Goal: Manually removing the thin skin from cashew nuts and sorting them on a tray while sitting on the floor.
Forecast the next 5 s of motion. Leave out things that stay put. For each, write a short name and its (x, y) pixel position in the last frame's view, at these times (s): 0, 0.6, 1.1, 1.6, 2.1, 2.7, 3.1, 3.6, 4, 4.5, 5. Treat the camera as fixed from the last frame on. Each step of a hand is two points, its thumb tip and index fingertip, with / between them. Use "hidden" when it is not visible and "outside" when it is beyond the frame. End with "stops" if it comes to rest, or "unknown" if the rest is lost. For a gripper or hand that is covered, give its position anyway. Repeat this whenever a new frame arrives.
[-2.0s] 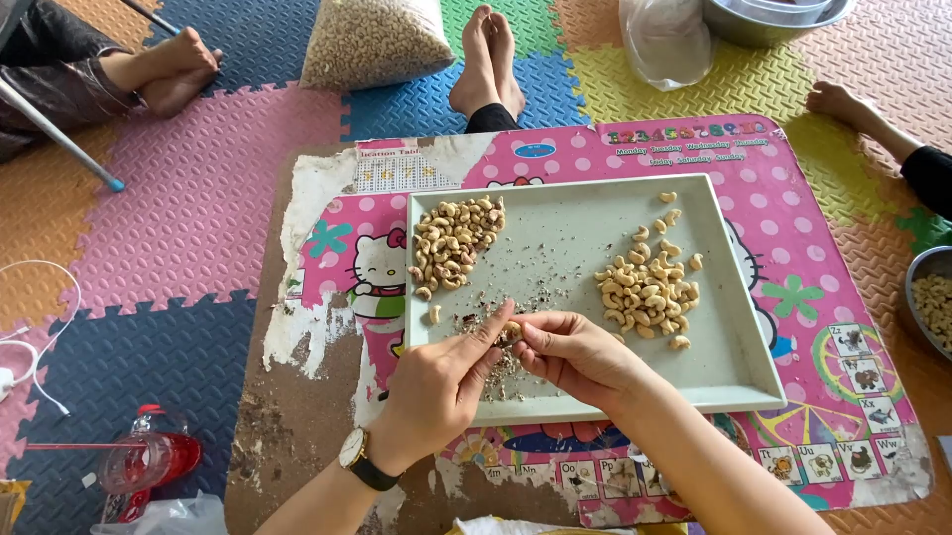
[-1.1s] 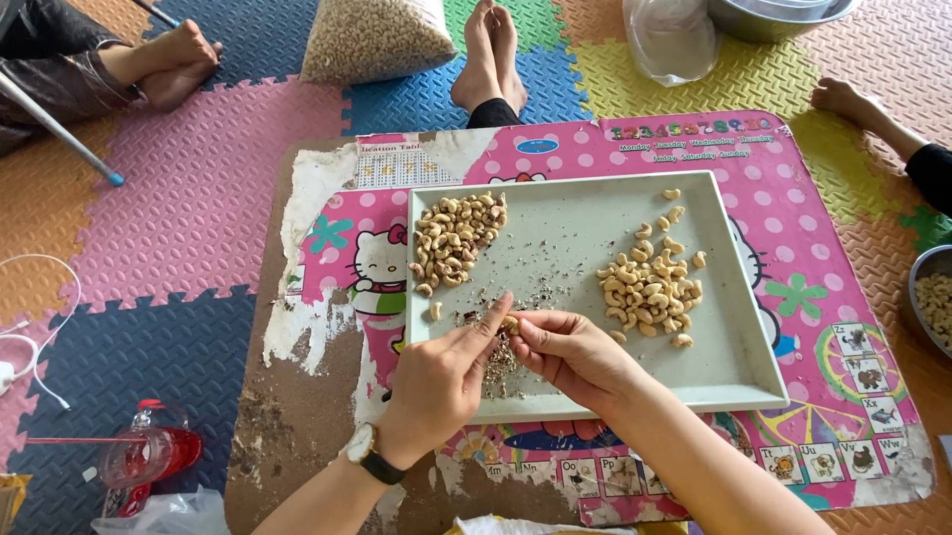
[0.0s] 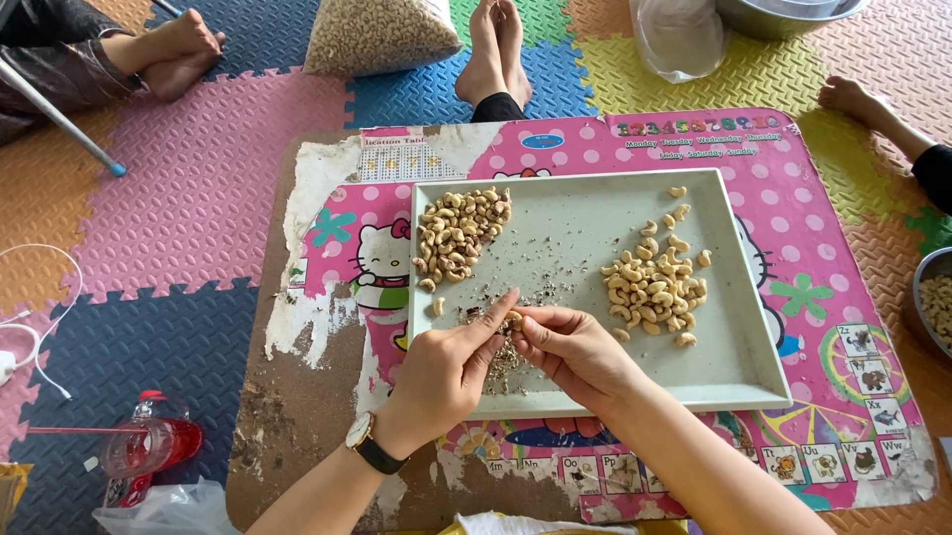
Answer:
small black peeling knife: hidden hidden hidden hidden hidden hidden (485, 322) (487, 323) (494, 335) (375, 380) (377, 381)
left hand: (495, 344)/(516, 287) (494, 345)/(515, 288) (488, 346)/(515, 286) (490, 345)/(518, 293) (485, 344)/(512, 284) (493, 331)/(520, 291) (494, 330)/(504, 331) (496, 325)/(488, 354) (497, 336)/(524, 303) stops

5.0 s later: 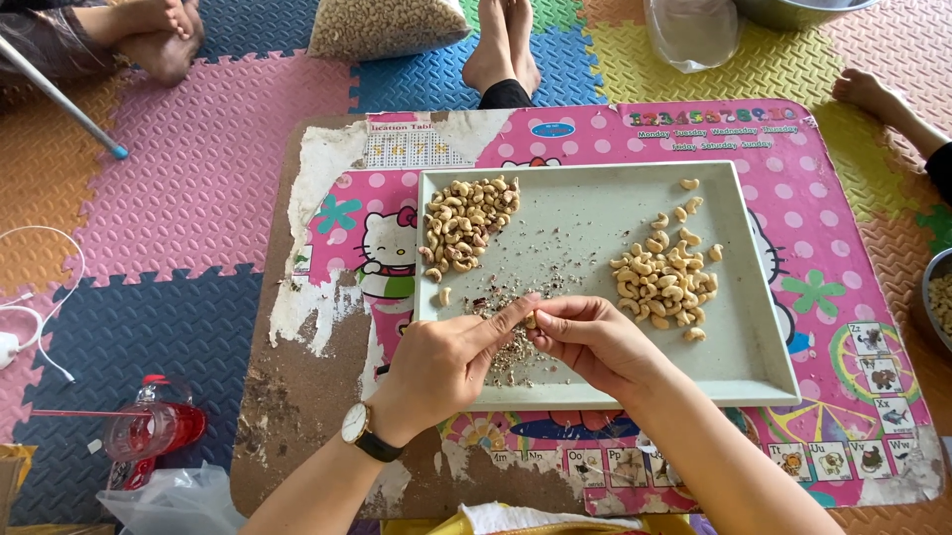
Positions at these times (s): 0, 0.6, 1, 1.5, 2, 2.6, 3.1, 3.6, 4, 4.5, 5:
small black peeling knife: (382, 370) (384, 370) (381, 362) (377, 351) (380, 358) hidden hidden (386, 369) (383, 365) (487, 324) (513, 320)

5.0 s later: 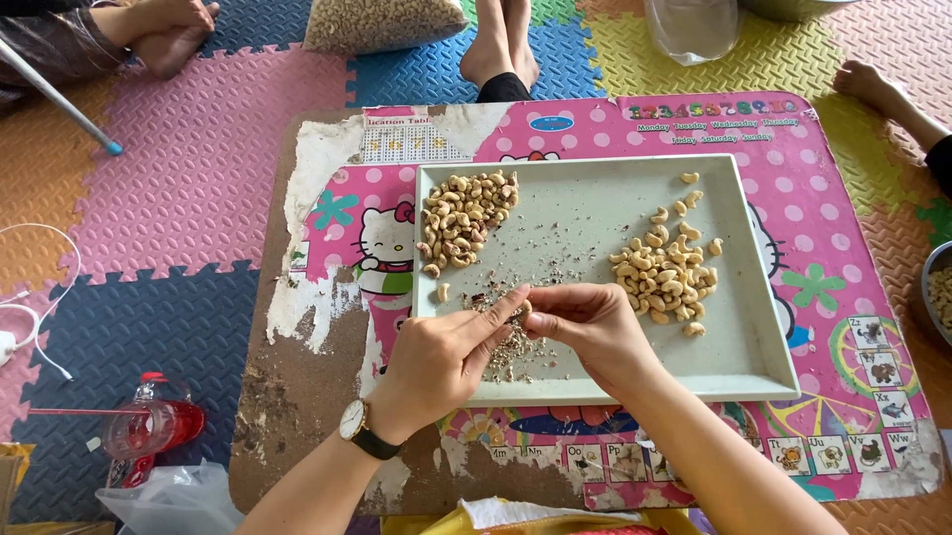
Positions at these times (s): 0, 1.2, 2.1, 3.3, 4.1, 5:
small black peeling knife: (510, 317) (380, 362) (508, 316) (508, 316) (506, 315) (430, 286)
left hand: (508, 325)/(529, 288) (505, 326)/(532, 293) (508, 325)/(526, 288) (508, 321)/(529, 288) (502, 319)/(525, 286) (444, 293)/(436, 290)

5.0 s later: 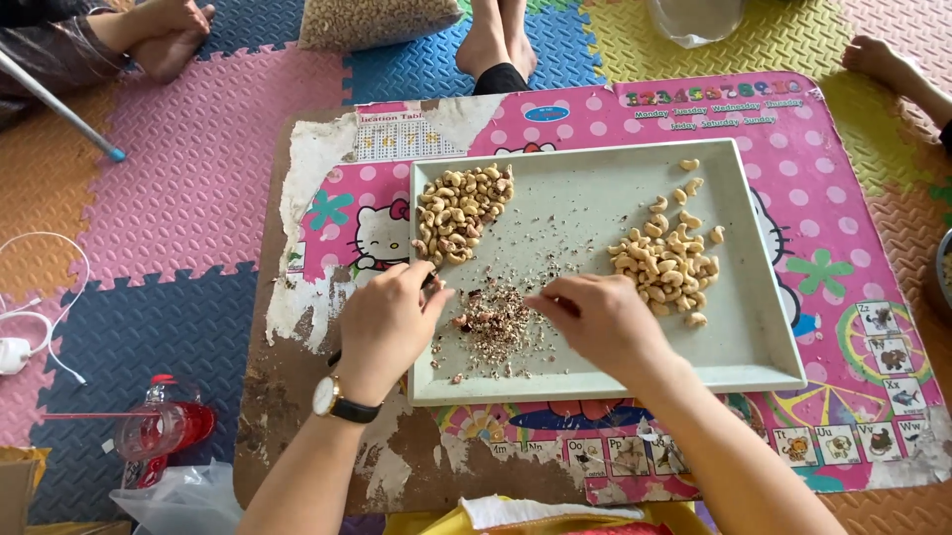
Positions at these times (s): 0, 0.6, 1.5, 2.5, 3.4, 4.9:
small black peeling knife: (427, 282) (442, 304) (503, 317) (381, 372) (504, 310) (376, 385)
cashew nut: (439, 285) (488, 313) (520, 305) (526, 301) (520, 301) (514, 308)
left hand: (441, 290)/(433, 287) (487, 313)/(487, 311) (496, 329)/(517, 281) (499, 321)/(526, 283) (494, 316)/(524, 285) (491, 336)/(511, 283)
right hand: (537, 300)/(535, 297) (498, 324)/(492, 293) (537, 304)/(517, 296) (539, 301)/(531, 290) (538, 298)/(527, 291) (531, 325)/(527, 295)

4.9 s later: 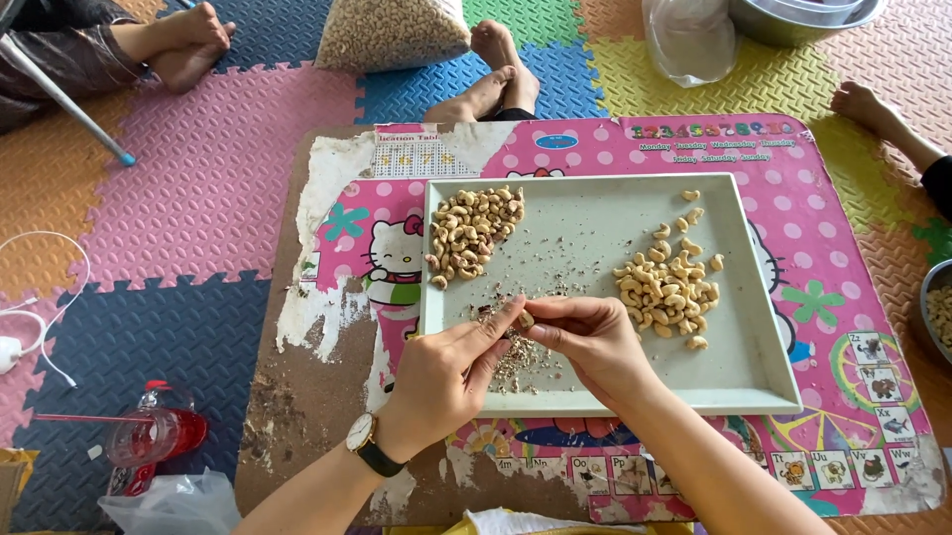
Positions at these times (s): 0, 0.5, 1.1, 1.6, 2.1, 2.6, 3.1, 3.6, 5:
small black peeling knife: (390, 388) (377, 371) (378, 367) (386, 376) (384, 376) (379, 372) (379, 373) (387, 380) hidden
right hand: (537, 335)/(535, 307) (527, 334)/(530, 311) (528, 330)/(531, 309) (527, 335)/(532, 312) (531, 331)/(532, 310) (528, 330)/(532, 314) (530, 328)/(530, 313) (542, 314)/(526, 308) (544, 313)/(526, 319)

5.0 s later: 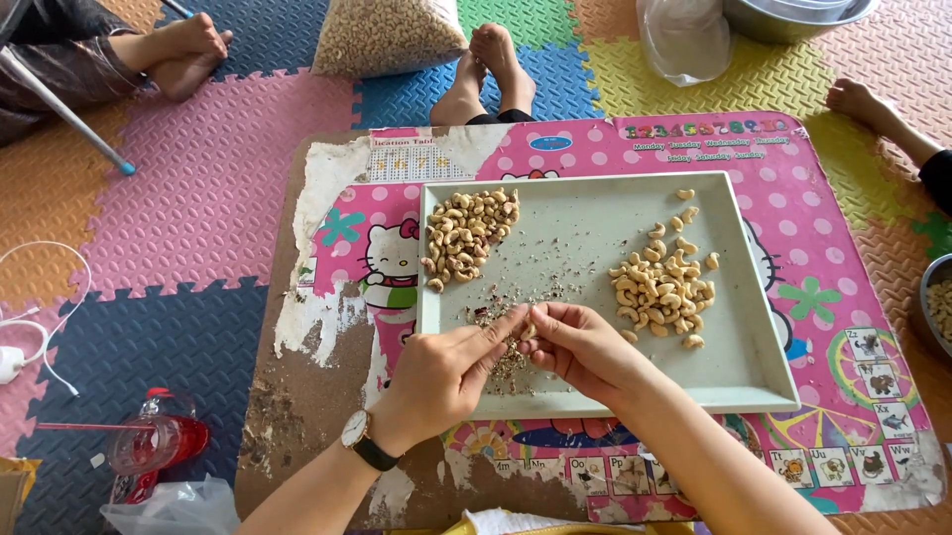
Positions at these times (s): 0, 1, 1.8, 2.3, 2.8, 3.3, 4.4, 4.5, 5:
small black peeling knife: hidden (380, 375) (509, 329) (380, 377) (377, 382) (370, 369) (445, 282) (447, 290) (431, 343)
left hand: (496, 347)/(527, 303) (478, 352)/(521, 308) (495, 347)/(520, 307) (488, 346)/(513, 299) (482, 331)/(507, 303) (484, 330)/(473, 352) (471, 278)/(466, 274) (472, 280)/(474, 283) (484, 336)/(488, 323)
right hand: (540, 313)/(523, 319) (532, 334)/(516, 319) (526, 339)/(528, 310) (522, 342)/(523, 308) (524, 328)/(530, 286) (640, 310)/(628, 275) (601, 289)/(583, 273) (583, 298)/(563, 281) (538, 334)/(516, 294)

